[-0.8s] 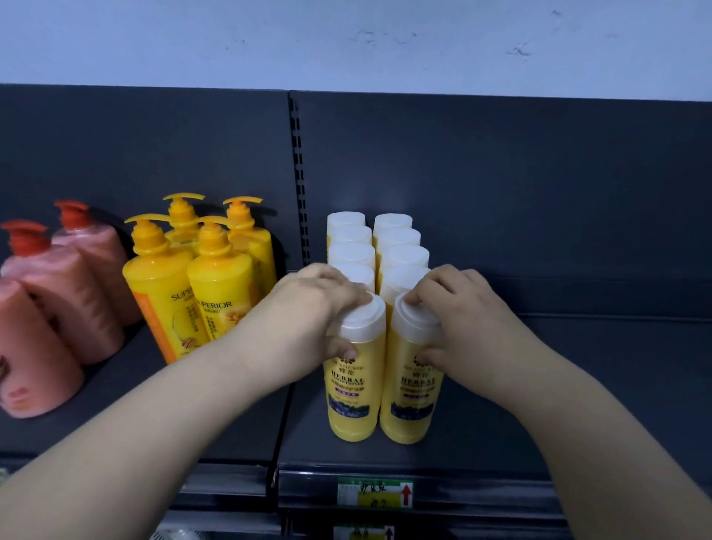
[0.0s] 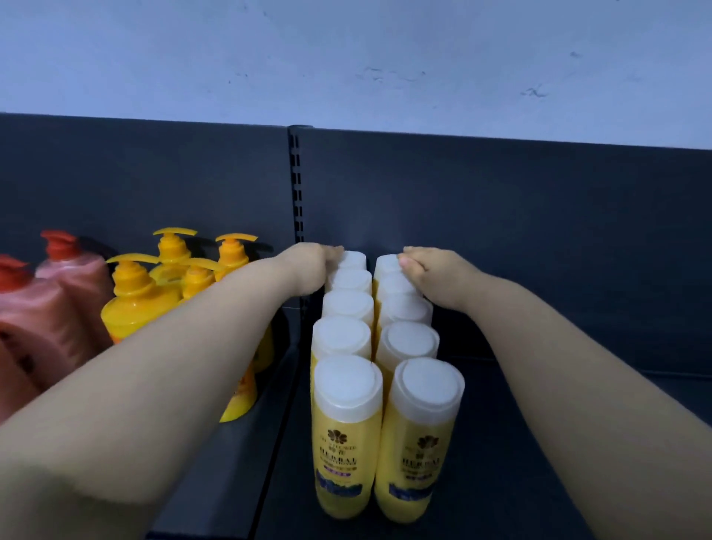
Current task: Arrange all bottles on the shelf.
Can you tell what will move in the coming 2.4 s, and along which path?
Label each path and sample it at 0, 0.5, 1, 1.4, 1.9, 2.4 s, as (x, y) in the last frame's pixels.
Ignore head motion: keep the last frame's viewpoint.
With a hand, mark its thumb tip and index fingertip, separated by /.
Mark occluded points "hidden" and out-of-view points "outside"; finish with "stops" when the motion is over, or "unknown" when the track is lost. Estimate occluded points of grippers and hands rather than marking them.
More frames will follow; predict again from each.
left hand: (318, 259)/(339, 237) (319, 267)/(352, 254) (357, 261)/(353, 267) (334, 256)/(348, 251) (354, 257)/(335, 275) (345, 287)/(347, 271)
right hand: (403, 258)/(398, 249) (390, 260)/(386, 263) (392, 251)/(389, 259) (400, 258)/(398, 255) (406, 269)/(405, 263) (402, 294)/(403, 269)

